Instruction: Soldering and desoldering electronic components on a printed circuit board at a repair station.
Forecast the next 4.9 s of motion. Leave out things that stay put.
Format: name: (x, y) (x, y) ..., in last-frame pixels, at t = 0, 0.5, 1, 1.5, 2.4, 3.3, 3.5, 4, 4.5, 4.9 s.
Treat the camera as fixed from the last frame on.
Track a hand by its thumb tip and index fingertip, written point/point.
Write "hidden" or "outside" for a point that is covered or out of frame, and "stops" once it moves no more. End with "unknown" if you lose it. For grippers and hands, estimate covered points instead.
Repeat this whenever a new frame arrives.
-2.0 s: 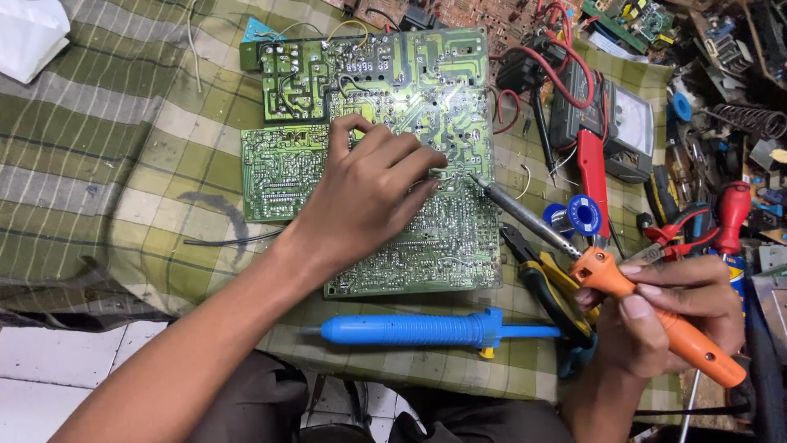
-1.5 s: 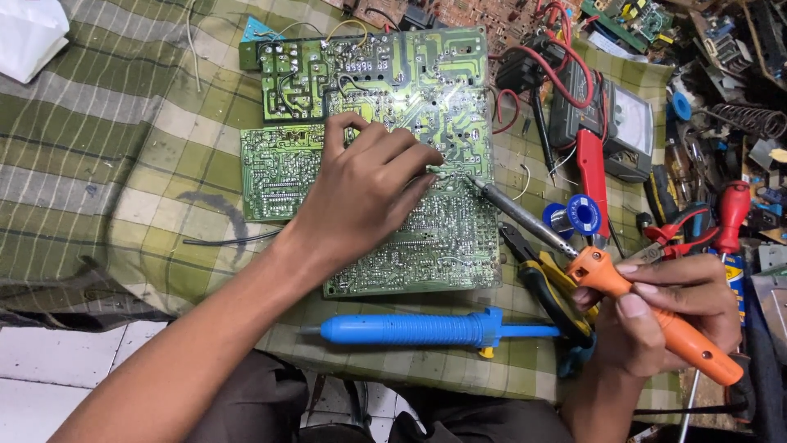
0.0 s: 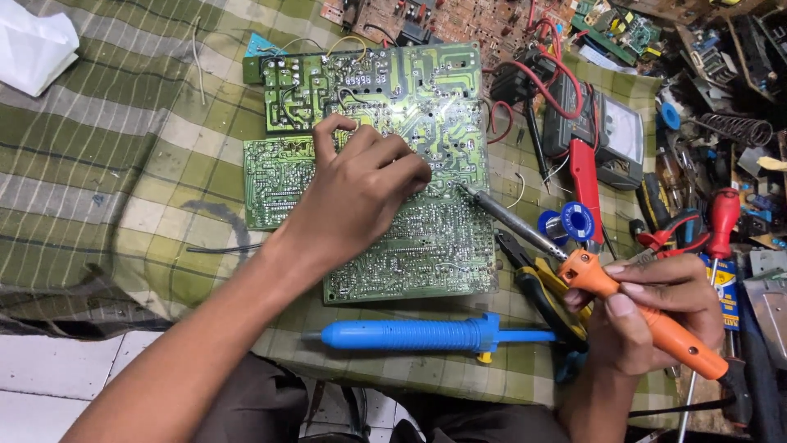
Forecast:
orange soldering iron: (594, 277) (580, 273) (572, 270) (569, 271) (571, 274) (573, 265) stops
right hand: (619, 294)/(633, 301) (603, 289)/(618, 294) (593, 286)/(609, 289) (586, 290)/(604, 291) (587, 286)/(608, 293) (598, 278)/(618, 286) stops

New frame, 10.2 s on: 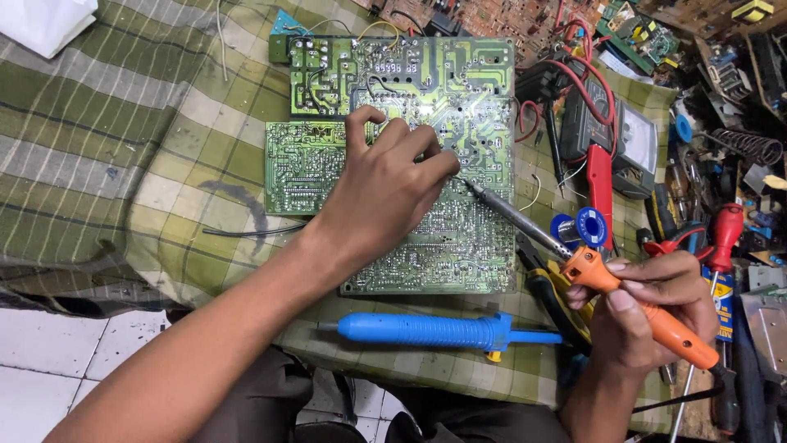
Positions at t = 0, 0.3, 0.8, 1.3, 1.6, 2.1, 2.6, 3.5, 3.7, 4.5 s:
orange soldering iron: (593, 271) (591, 274) (589, 275) (612, 278) (643, 272) (657, 273) (667, 278) outside outside (732, 310)
blue solder wire spool: (580, 229) (580, 229) (580, 229) (580, 229) (580, 229) (580, 229) (580, 229) (580, 229) (599, 228) (436, 156)
left hand: (446, 183)/(451, 169) (447, 178)/(455, 173) (438, 181)/(441, 183) (443, 184)/(443, 183) (444, 188)/(448, 180) (449, 185)/(451, 180) (448, 183)/(466, 150) (583, 274)/(616, 262) (577, 270)/(644, 236) (474, 207)/(487, 140)
right hand: (619, 292)/(635, 299) (613, 291)/(630, 298) (615, 291)/(631, 302) (641, 298)/(655, 308) (679, 302)/(686, 308) (693, 308)/(704, 317) (702, 311)/(711, 319) outside outside (774, 360)/(784, 364)

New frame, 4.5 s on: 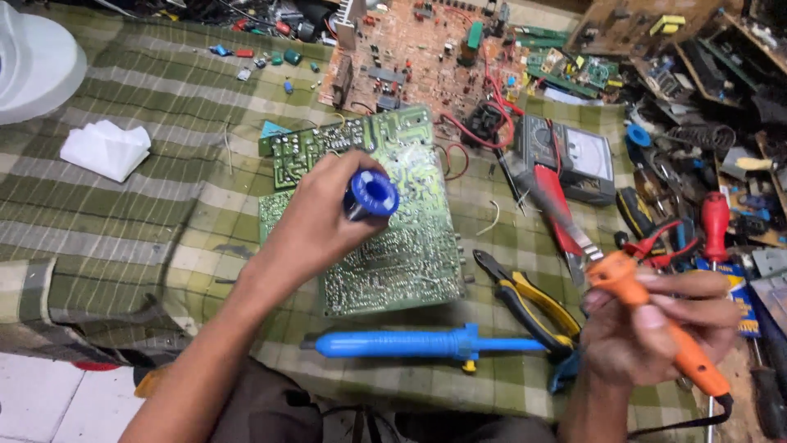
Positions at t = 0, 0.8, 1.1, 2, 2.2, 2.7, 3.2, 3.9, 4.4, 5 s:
orange soldering iron: (612, 273) (525, 270) (507, 266) (504, 267) stops
blue solder wire spool: (370, 197) (363, 224) (374, 220) (388, 216) (389, 215) (390, 213) (389, 212) (386, 212) (260, 159) (209, 177)
left hand: (387, 227)/(385, 177) (374, 250)/(372, 200) (372, 249)/(378, 177) (366, 234)/(393, 168) (371, 232)/(395, 168) (370, 231)/(395, 167) (371, 231)/(395, 167) (372, 232)/(395, 165) (277, 176)/(263, 120) (326, 204)/(306, 162)
right hand: (650, 309)/(668, 313) (548, 285)/(561, 287) (523, 278)/(540, 280) (519, 277)/(533, 275) stops

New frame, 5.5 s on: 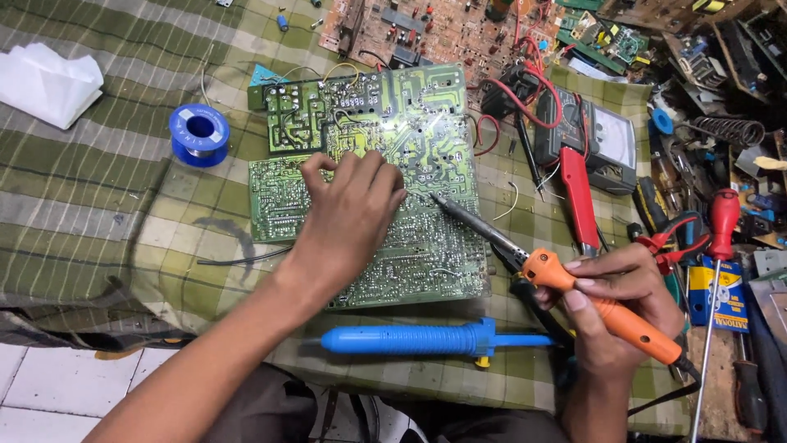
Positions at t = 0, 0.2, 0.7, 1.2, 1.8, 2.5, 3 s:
left hand: (399, 201)/(395, 189) (393, 195)/(387, 193) (377, 198)/(393, 189) (403, 195)/(398, 187) stops

